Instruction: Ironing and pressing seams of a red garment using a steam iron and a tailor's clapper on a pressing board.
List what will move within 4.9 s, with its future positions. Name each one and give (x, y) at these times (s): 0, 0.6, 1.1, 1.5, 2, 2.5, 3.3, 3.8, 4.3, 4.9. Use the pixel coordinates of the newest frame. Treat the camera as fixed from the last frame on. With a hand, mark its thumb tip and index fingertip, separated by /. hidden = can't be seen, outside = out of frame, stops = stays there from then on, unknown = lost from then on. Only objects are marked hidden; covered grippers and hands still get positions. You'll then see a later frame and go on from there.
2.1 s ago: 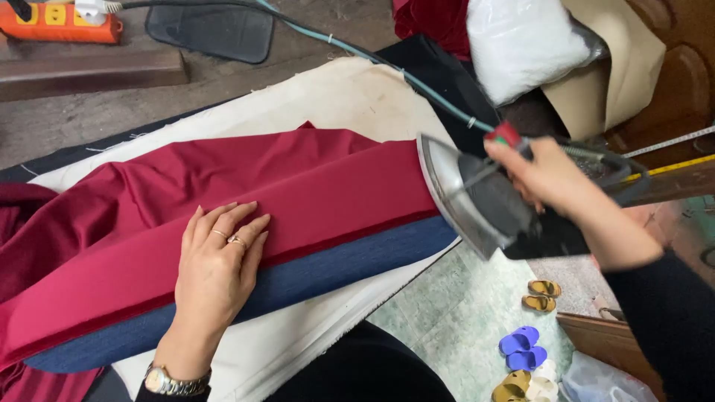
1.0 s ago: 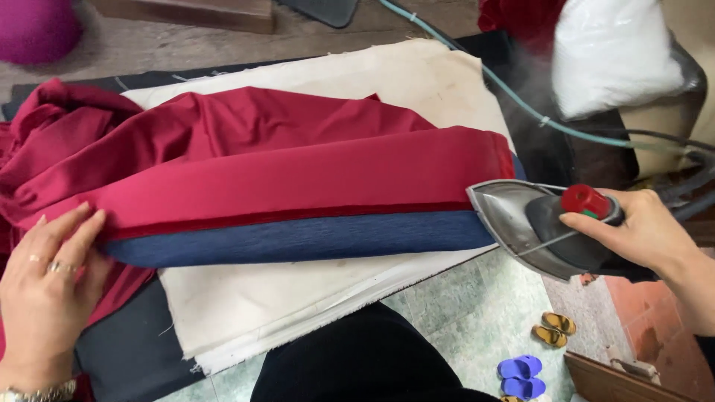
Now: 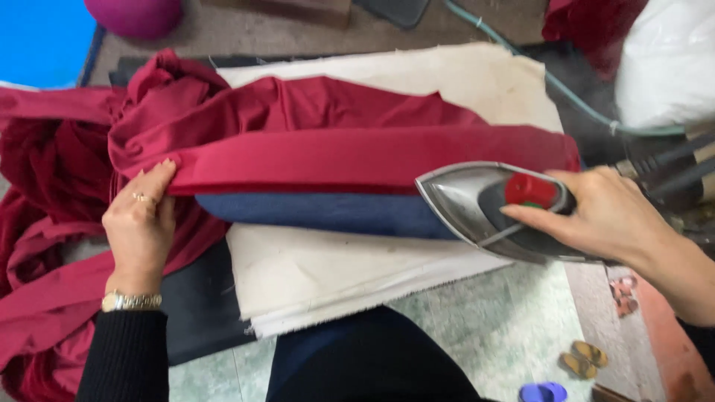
steam iron: (508, 210) (385, 207) (265, 195) (305, 204) (329, 203) (409, 202) (635, 222) (671, 104) (449, 31) (419, 18)
wooden tailor's clapper: (279, 9) (279, 9) (279, 9) (279, 9) (278, 10) (233, 51) (368, 184) (518, 199) (507, 191) (516, 196)
red garment: (274, 151) (216, 142) (294, 133) stops
left hand: (163, 188)/(172, 163) (115, 167)/(123, 152) (95, 170)/(93, 133) (225, 5)/(236, 4) (262, 30)/outside (193, 98)/(169, 37) (360, 212)/(355, 166) (504, 220)/(513, 184) (513, 180)/(507, 187) (492, 201)/(503, 178)
right hand: (508, 212)/(526, 203) (357, 209)/(408, 201) (210, 212)/(269, 190) (266, 224)/(311, 193) (281, 213)/(347, 193) (378, 197)/(427, 198) (645, 196)/(648, 206) (688, 29)/outside outside/(451, 5) outside/(472, 8)

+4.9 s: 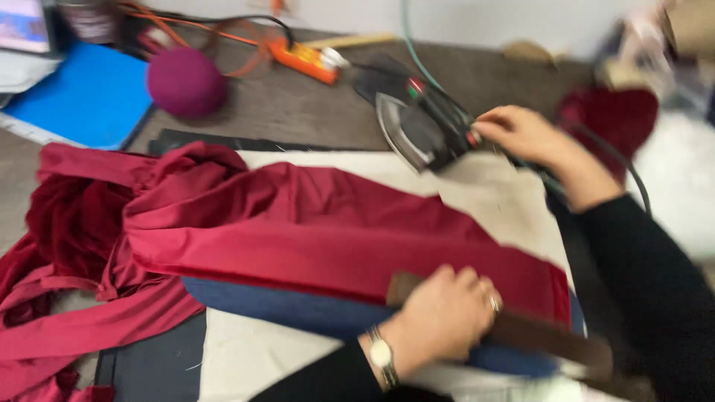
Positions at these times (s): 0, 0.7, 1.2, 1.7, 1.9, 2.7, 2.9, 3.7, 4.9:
wooden tailor's clapper: (503, 326) (381, 297) (433, 319) outside outside hidden hidden hidden outside
red garment: (257, 229) (257, 229) (257, 229) (257, 229) (257, 229) (257, 229) (309, 229) (303, 221) (271, 214)
left hand: (475, 329)/(488, 307) (373, 329)/(372, 273) (416, 345)/(420, 300) (4, 271)/outside outside (259, 313)/(296, 292) (239, 302)/(278, 275) (238, 247)/(247, 236) (236, 259)/(236, 253)
right hand: (477, 128)/(476, 133) (655, 337)/(629, 336) (614, 333)/(603, 330) (556, 291)/(542, 287) (516, 275)/(507, 275) (443, 327)/(441, 298) (572, 355)/(570, 336) (573, 297)/(564, 293) (337, 278)/(336, 264)

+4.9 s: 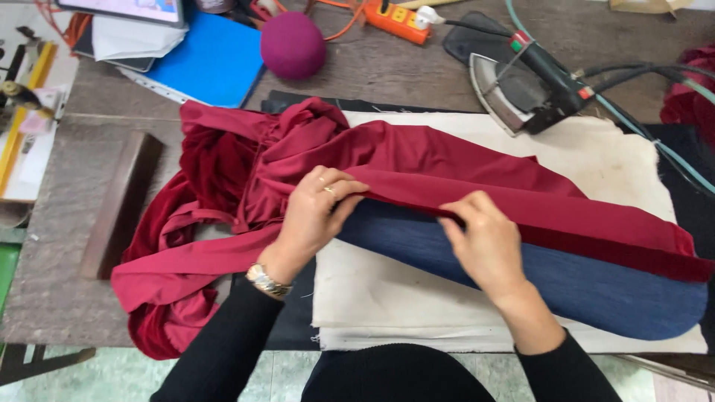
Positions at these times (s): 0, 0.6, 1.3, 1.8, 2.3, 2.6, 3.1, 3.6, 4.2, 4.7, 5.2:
red garment: (369, 168) (353, 158) (358, 150) (363, 154) (378, 157) (365, 155) (370, 112) (388, 182) (409, 179) (392, 163) (456, 139)
left hand: (362, 195)/(364, 190) (300, 191)/(294, 180) (300, 157)/(319, 138) (319, 140)/(325, 134) (339, 144)/(364, 136) (321, 134)/(330, 135) outside (231, 209)/(239, 206) (345, 165)/(358, 169) (320, 165)/(321, 155) (271, 144)/(277, 119)
right hand: (443, 222)/(443, 209) (523, 178)/(520, 174) outside outside outside outside unknown

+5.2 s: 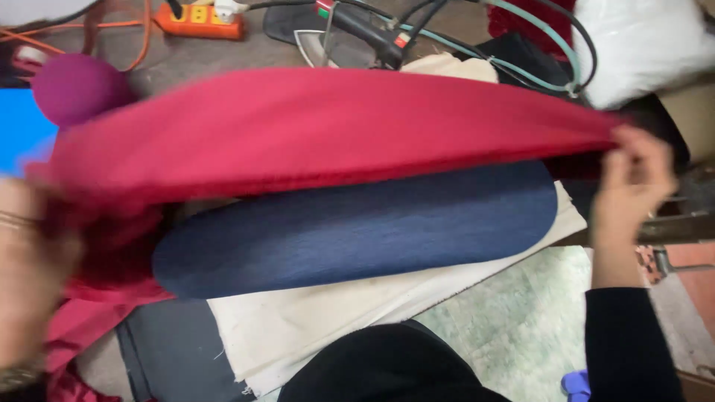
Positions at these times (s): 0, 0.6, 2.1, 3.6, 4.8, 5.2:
red garment: (290, 134) (288, 185) (277, 203) (268, 201) (288, 195) (280, 198)
left hand: (65, 232)/(51, 204) (146, 255)/(144, 238) (169, 224)/(168, 215) (195, 259)/(208, 246) (344, 263)/(341, 217) (313, 240)/(299, 198)
right hand: (621, 152)/(619, 132) (572, 179)/(564, 166) (608, 174)/(582, 164) (503, 177)/(501, 148) (550, 178)/(549, 153) (496, 93)/(489, 75)

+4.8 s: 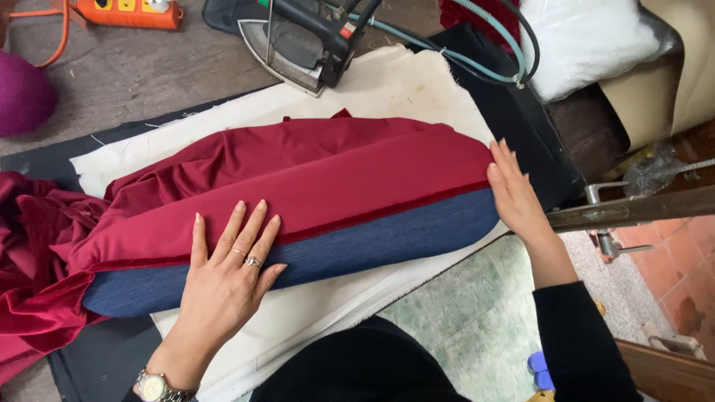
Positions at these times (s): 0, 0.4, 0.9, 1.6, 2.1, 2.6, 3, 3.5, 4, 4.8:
steam iron: (299, 45) (299, 45) (297, 42) (503, 79) (518, 202) (441, 224) (351, 248) (234, 283) (115, 318) outside
red garment: (229, 195) (221, 199) (221, 199) (221, 199) (221, 199) (221, 199) (221, 199) (155, 228) (150, 224) (174, 217)
left hand: (285, 264)/(278, 216) (250, 242)/(230, 198) (259, 242)/(226, 198) (254, 243)/(234, 203) (291, 272)/(282, 235) (262, 284)/(250, 252) (216, 299)/(202, 269) (52, 333)/(14, 305) outside/(9, 331) (82, 323)/(57, 293)
right hand: (494, 167)/(494, 142) (437, 83)/(430, 64) (271, 11)/(284, 21) outside/(563, 57) (533, 189)/(536, 185) (453, 215)/(472, 209) (371, 243)/(418, 229) (274, 273)/(325, 211) (196, 285)/(268, 262) (97, 293)/(179, 260)

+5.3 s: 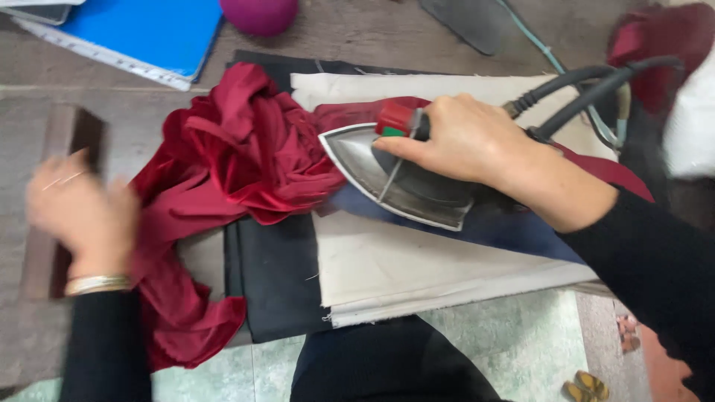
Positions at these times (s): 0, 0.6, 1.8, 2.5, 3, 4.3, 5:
steam iron: (411, 173) (521, 203) (580, 69) (502, 39) stops
wooden tailor's clapper: (64, 199) (69, 181) (579, 216) (594, 214) (506, 178) (37, 195) (60, 174)
left hand: (120, 183)/(81, 160) (99, 191)/(49, 172) (570, 235)/(588, 194) (583, 232)/(591, 195) (518, 209)/(535, 150) (91, 190)/(20, 189) (101, 166)/(44, 164)
right hand: (375, 145)/(450, 152) (524, 197)/(565, 200) (608, 24)/(617, 40) (555, 25)/(551, 32) (689, 161)/(667, 169) (525, 161)/(515, 168) (497, 152)/(485, 161)

